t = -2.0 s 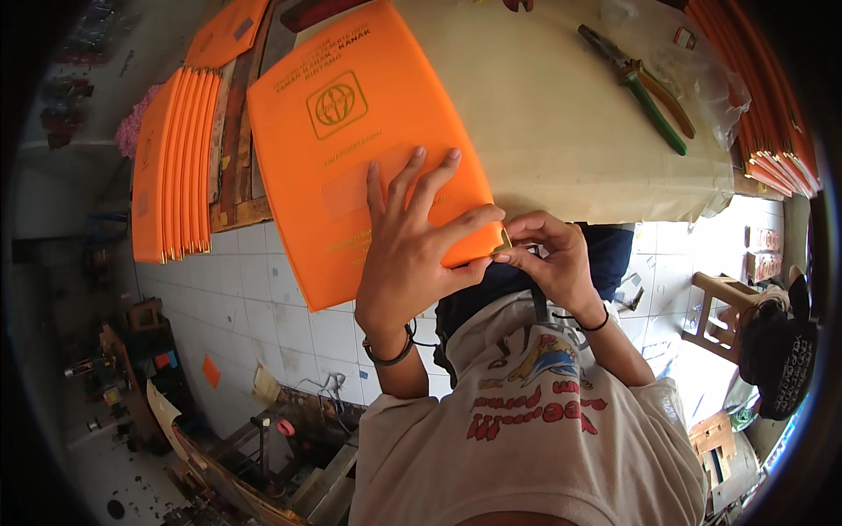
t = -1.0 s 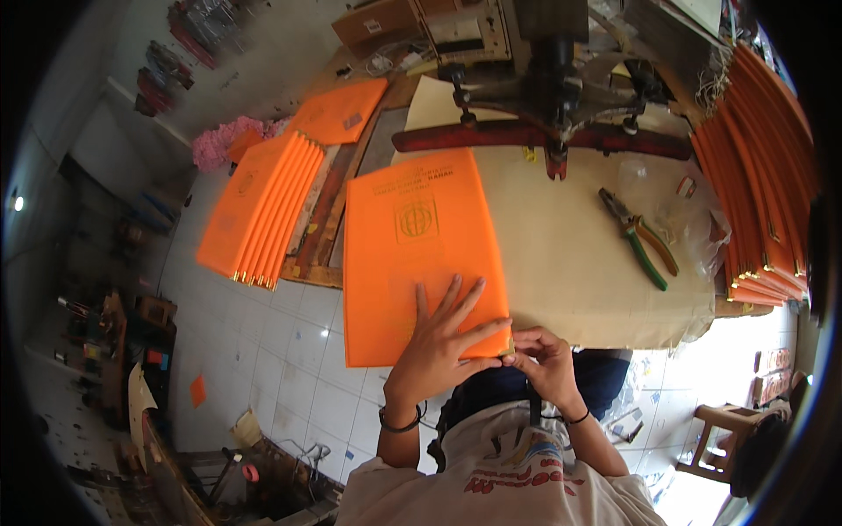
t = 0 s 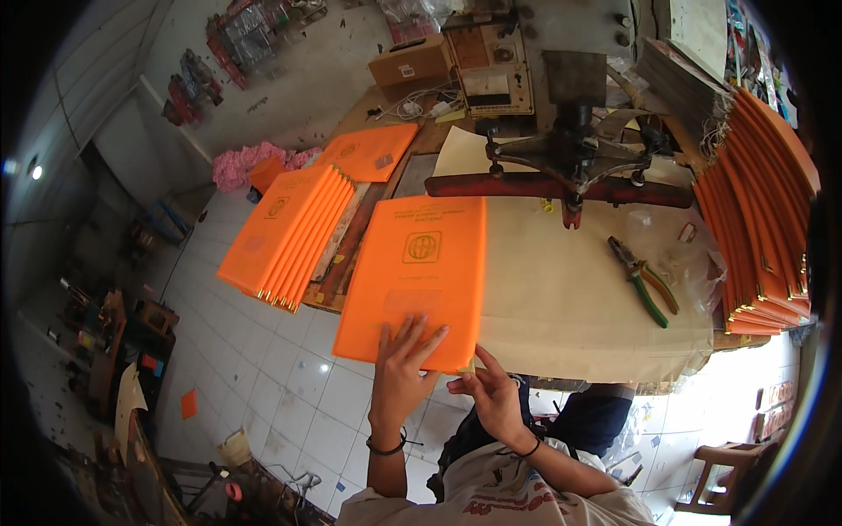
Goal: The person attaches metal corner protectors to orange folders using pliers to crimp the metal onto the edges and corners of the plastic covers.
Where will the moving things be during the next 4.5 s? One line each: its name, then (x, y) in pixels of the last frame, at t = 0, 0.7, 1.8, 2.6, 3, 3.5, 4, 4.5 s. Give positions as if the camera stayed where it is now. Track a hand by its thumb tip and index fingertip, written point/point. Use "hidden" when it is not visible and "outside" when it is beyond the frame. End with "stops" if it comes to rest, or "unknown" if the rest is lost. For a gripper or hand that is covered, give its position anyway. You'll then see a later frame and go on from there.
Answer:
orange folder with gold corners: (416, 281) (424, 291) (426, 295) (404, 299) (401, 310) (390, 317) (395, 320) (396, 324)
left hand: (438, 363)/(444, 326) (447, 367)/(442, 339) (420, 386)/(436, 345) (393, 388)/(400, 349) (354, 385)/(340, 362) (308, 396)/(307, 378) (454, 385)/(480, 370) (491, 365)/(503, 359)
right hand: (466, 375)/(473, 347) (502, 372)/(500, 342) (517, 367)/(509, 334) (492, 366)/(486, 337) (505, 366)/(498, 339) (537, 358)/(540, 348) (540, 369)/(539, 351) (535, 375)/(539, 359)

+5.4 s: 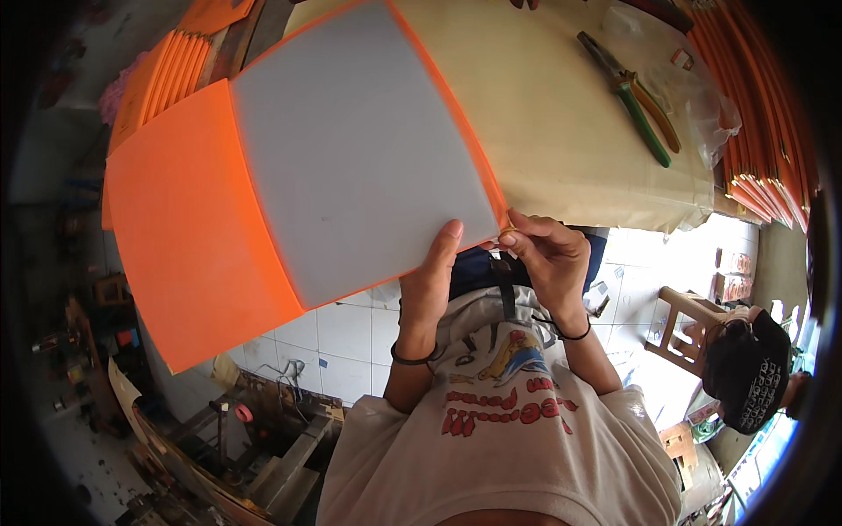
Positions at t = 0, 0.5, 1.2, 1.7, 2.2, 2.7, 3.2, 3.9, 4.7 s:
orange folder with gold corners: (292, 191) (295, 188) (292, 189) (298, 189) (296, 191) (309, 192) (310, 188) (303, 191) (303, 193)
pliers with green and yellow handles: (626, 84) (626, 84) (626, 84) (629, 84) (639, 193) (564, 287) (550, 292) (553, 208) (559, 200)
left hand: (444, 222)/(453, 206) (440, 224)/(453, 199) (432, 223)/(459, 196) (453, 199)/(489, 175) (479, 204)/(473, 177) (495, 218)/(488, 207) (481, 209)/(486, 196) (477, 215)/(477, 195) (484, 217)/(479, 194)
right hand: (504, 239)/(504, 214) (501, 243)/(509, 223) (605, 146)/(622, 125) (627, 99)/(645, 87) (652, 217)/(613, 206) (561, 313)/(545, 319) (539, 325)/(532, 327) (509, 226)/(521, 202) (513, 225)/(520, 203)

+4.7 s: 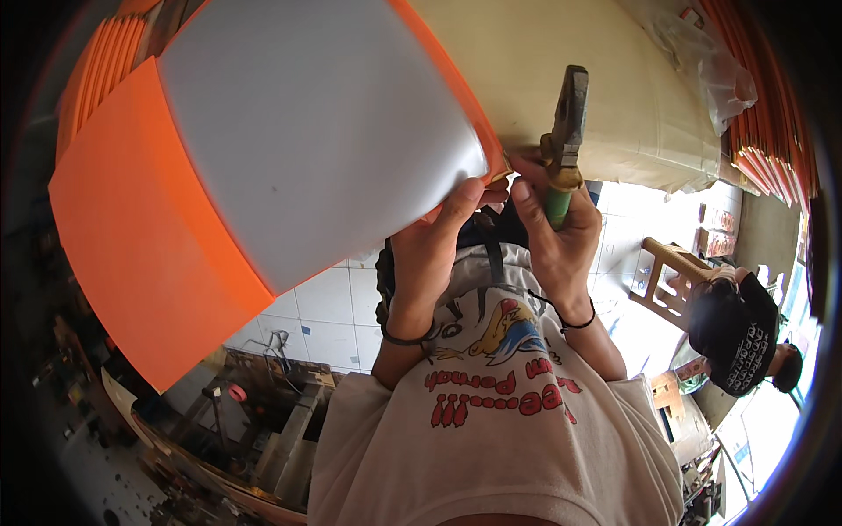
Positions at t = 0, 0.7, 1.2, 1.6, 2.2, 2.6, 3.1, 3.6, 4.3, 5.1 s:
pliers with green and yellow handles: (563, 160) (565, 224) (543, 273) (545, 275) (547, 272) (540, 271) (538, 267) (537, 259) stops
left hand: (471, 180)/(463, 152) (526, 243)/(514, 175) (525, 237)/(531, 215) (524, 237)/(530, 212) (532, 234)/(532, 207) (522, 233)/(531, 203) (513, 229)/(526, 199) (511, 218)/(528, 168) (513, 214)/(523, 164) (515, 216)/(519, 160)
right hand: (507, 189)/(513, 161) (551, 273)/(532, 248) (535, 333)/(507, 301) (534, 342)/(505, 303) (541, 323)/(518, 303) (539, 327)/(510, 299) (535, 326)/(506, 292) (533, 320)/(509, 283) (536, 318)/(510, 279) (545, 309)/(517, 279)

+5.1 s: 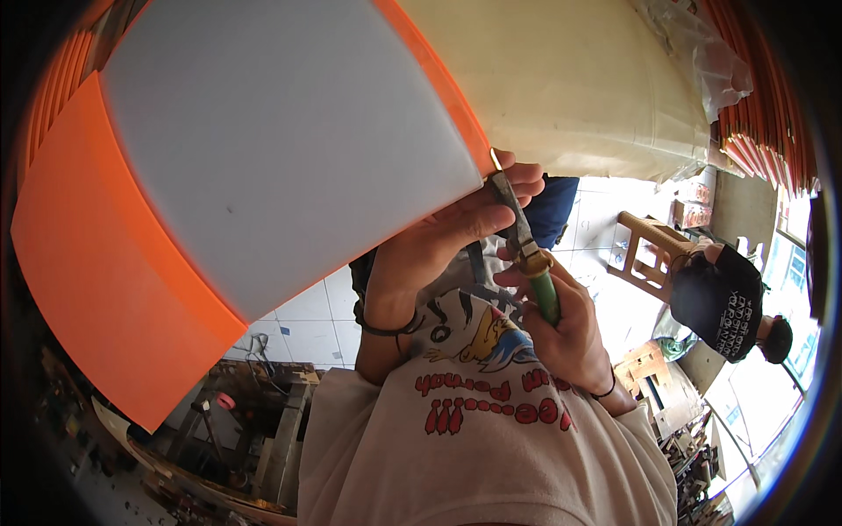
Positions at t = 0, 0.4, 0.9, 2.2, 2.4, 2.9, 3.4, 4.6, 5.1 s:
orange folder with gold corners: (205, 195) (203, 186) (207, 175) (214, 174) (213, 173) (218, 169) (216, 170) (208, 171) (208, 170)
left hand: (502, 215)/(504, 153) (504, 217)/(509, 163) (513, 220)/(517, 162) (486, 191)/(503, 144) (480, 194)/(502, 146) (494, 200)/(507, 146) (476, 183)/(498, 146) (460, 176)/(497, 151) (444, 158)/(494, 152)
right hand: (535, 308)/(505, 279) (536, 304)/(522, 269) (533, 299)/(532, 276) (537, 318)/(512, 279) (539, 322)/(512, 279) (543, 316)/(517, 293) (526, 300)/(527, 275) (533, 318)/(507, 285) (536, 294)/(541, 250)

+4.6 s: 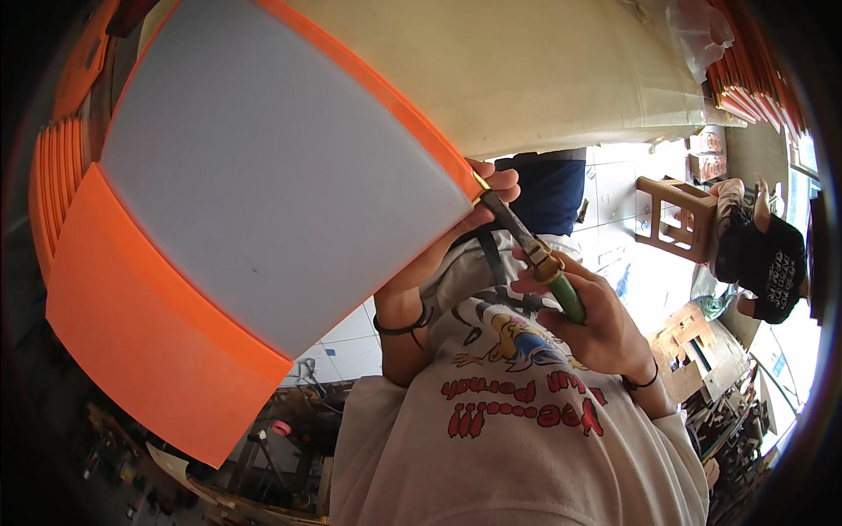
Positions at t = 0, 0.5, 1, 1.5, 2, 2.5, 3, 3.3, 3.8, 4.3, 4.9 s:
orange folder with gold corners: (224, 247) (224, 246) (217, 253) (208, 261) (198, 261) (192, 268) (203, 318) (134, 313) (188, 268) (220, 245) (373, 345)
pliers with green and yellow handles: (542, 260) (543, 261) (539, 250) (612, 200) (570, 14) (550, 8) (548, 6) (548, 4) (553, 3) (552, 0) outside
left hand: (453, 201)/(484, 168) (435, 187)/(481, 170) (478, 211)/(479, 162) (440, 198)/(447, 157) (483, 250)/(477, 214) (378, 242)/(393, 189) (356, 467)/(337, 466) (207, 502)/(187, 477) (197, 402)/(191, 373) (190, 457)/(175, 430) (241, 424)/(237, 385)
right hand: (549, 318)/(519, 291) (549, 295)/(547, 252) (554, 312)/(531, 283) (614, 254)/(595, 224) (586, 57)/(589, 21) (567, 41)/(585, 15) (566, 36)/(584, 12) (569, 35)/(586, 12) (570, 33)/(582, 12) (568, 30)/(585, 11) (594, 26)/(599, 7)

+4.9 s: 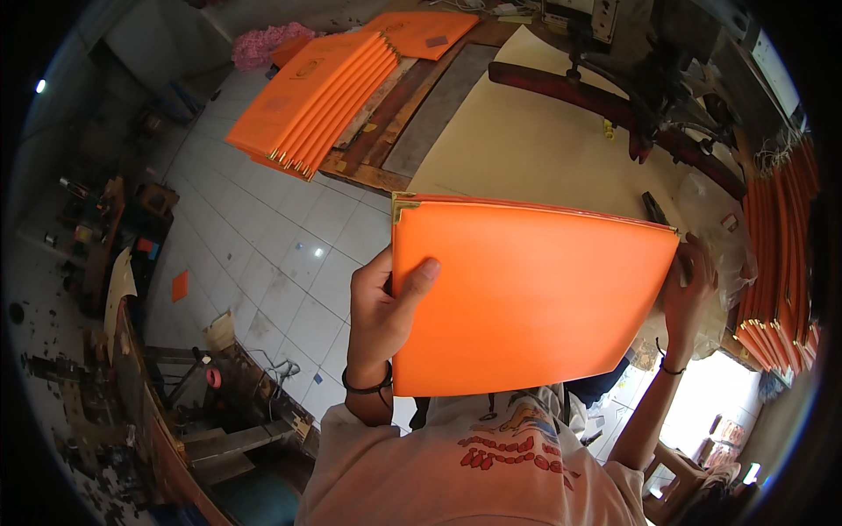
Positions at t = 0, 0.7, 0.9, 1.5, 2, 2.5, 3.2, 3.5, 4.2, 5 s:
orange folder with gold corners: (520, 292) (526, 294) (522, 297) (541, 305) (584, 322) (581, 321) (582, 313) (584, 315) (575, 312) (495, 314)
pliers with green and yellow handles: (655, 213) (669, 238) stops
left hand: (434, 259)/(438, 252) (446, 289)/(442, 264) (452, 293)/(450, 265) (500, 293)/(505, 256) (556, 323)/(560, 295) (553, 326)/(561, 297) (554, 316)/(561, 290) (556, 316)/(562, 292) (547, 312)/(555, 283) (432, 323)/(436, 288)
right hand: (675, 255)/(683, 245) (623, 301)/(645, 271) (612, 329)/(631, 299) (590, 306)/(592, 291) (600, 272)/(595, 267) (595, 273)/(595, 272) (599, 273)/(590, 261) (596, 272)/(589, 263) (595, 270)/(587, 259) (573, 342)/(576, 302)

